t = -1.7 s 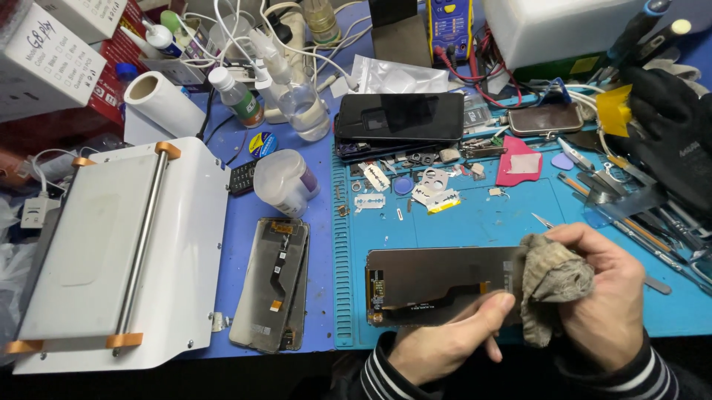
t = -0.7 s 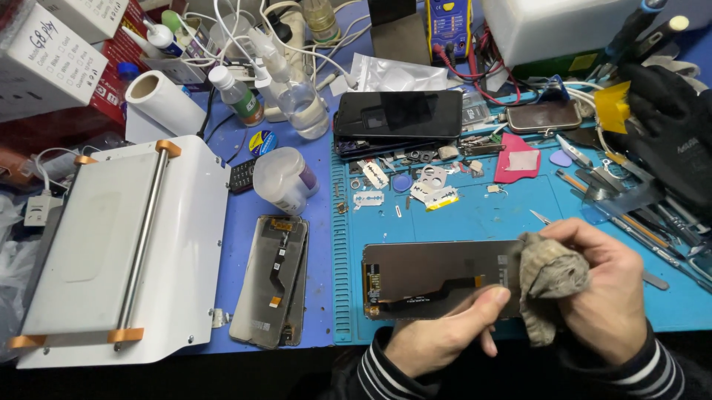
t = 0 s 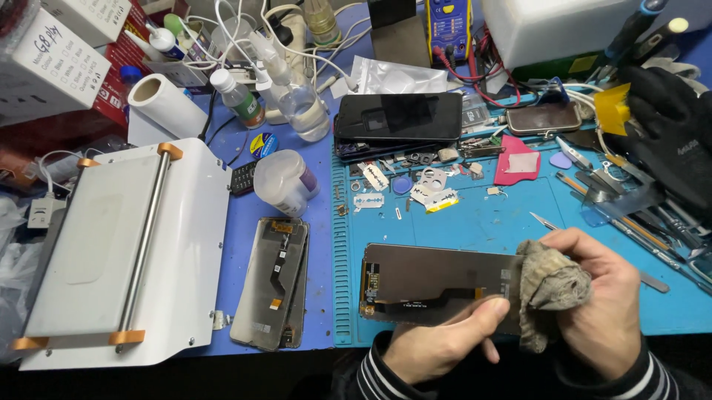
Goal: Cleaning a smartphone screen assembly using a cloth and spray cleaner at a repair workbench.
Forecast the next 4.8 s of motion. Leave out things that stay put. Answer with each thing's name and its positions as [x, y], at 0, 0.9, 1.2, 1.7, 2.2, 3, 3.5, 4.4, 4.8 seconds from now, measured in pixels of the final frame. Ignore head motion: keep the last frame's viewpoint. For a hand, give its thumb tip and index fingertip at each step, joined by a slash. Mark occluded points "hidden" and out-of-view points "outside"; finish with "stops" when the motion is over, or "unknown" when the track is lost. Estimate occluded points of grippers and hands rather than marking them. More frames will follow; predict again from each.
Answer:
smartphone screen panel with black flex cable: [447, 289] [432, 284] [429, 284] [425, 283] [431, 287] [439, 286] [450, 280] [452, 264] [453, 266]
bunched dirty gray cloth: [548, 287] [535, 295] [532, 299] [532, 297] [533, 279] [565, 286] [580, 313] [551, 351] [541, 313]
left hand: [508, 304]/[507, 319] [493, 287]/[505, 301] [489, 286]/[502, 296] [489, 285]/[500, 293] [496, 291]/[501, 302] [502, 304]/[503, 314] [502, 294]/[498, 276] [480, 275]/[476, 267] [476, 274]/[462, 247]
right hand: [528, 264]/[539, 253] [512, 274]/[526, 265] [504, 284]/[521, 271] [503, 283]/[523, 266] [507, 254]/[525, 245] [526, 258]/[526, 260] [540, 295]/[545, 297] [510, 338]/[526, 344] [511, 288]/[515, 278]

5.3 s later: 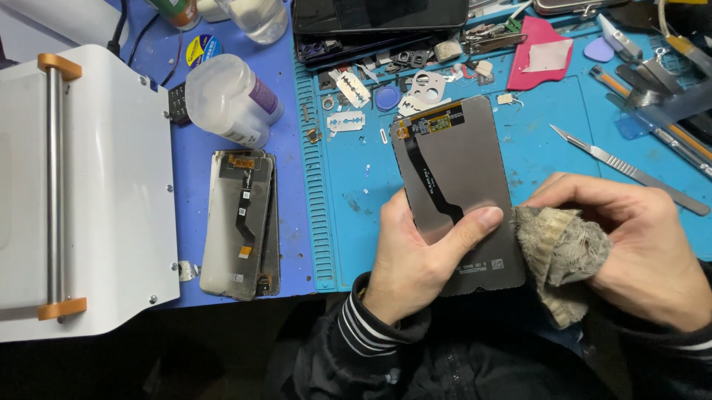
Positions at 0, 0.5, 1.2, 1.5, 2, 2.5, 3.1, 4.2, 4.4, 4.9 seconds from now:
smartphone screen panel with black flex cable: [458, 198] [475, 214] [459, 211] [458, 210] [457, 207] [452, 202] [452, 202] [456, 203] [452, 202] [448, 198]
bunched dirty gray cloth: [561, 253] [550, 231] [533, 241] [532, 241] [544, 248] [553, 256] [553, 257] [551, 245] [549, 248] [561, 238]
left hand: [493, 212]/[487, 191] [512, 217]/[509, 190] [493, 202]/[488, 189] [492, 201]/[486, 186] [497, 209]/[491, 202] [479, 203]/[473, 177] [486, 208]/[478, 189] [491, 210]/[485, 191] [488, 205]/[479, 204] [483, 202]/[476, 188]
right hand: [522, 233]/[521, 226] [515, 219]/[522, 196] [500, 227]/[511, 221] [502, 223]/[511, 221] [506, 227]/[520, 227] [513, 244]/[517, 221] [520, 241]/[517, 232] [512, 218]/[527, 217] [513, 225]/[530, 219] [530, 208]/[551, 206]

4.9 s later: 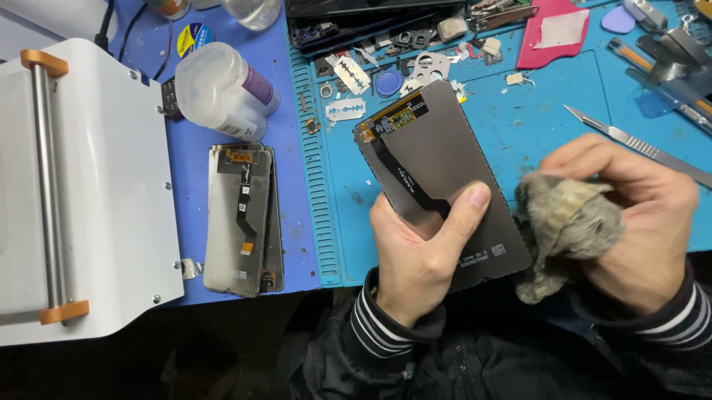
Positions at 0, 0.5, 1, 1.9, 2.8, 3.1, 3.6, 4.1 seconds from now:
smartphone screen panel with black flex cable: [443, 187] [436, 188] [439, 190] [458, 201] [483, 218] [479, 214] [496, 216] [468, 197]
bunched dirty gray cloth: [565, 224] [547, 242] [548, 237] [549, 226] [562, 189] [556, 192] [597, 148] hidden
left hand: [481, 190]/[472, 175] [474, 185]/[468, 176] [480, 191]/[473, 185] [500, 206]/[494, 181] [520, 214]/[518, 190] [519, 212]/[517, 187] [538, 224]/[533, 193] [500, 195]/[492, 159]
right hand: [532, 194]/[554, 191] [509, 217]/[529, 212] [510, 216]/[527, 207] [511, 192]/[536, 194] [522, 167]/[544, 156] [519, 171]/[543, 160] [573, 117]/[592, 98] unknown

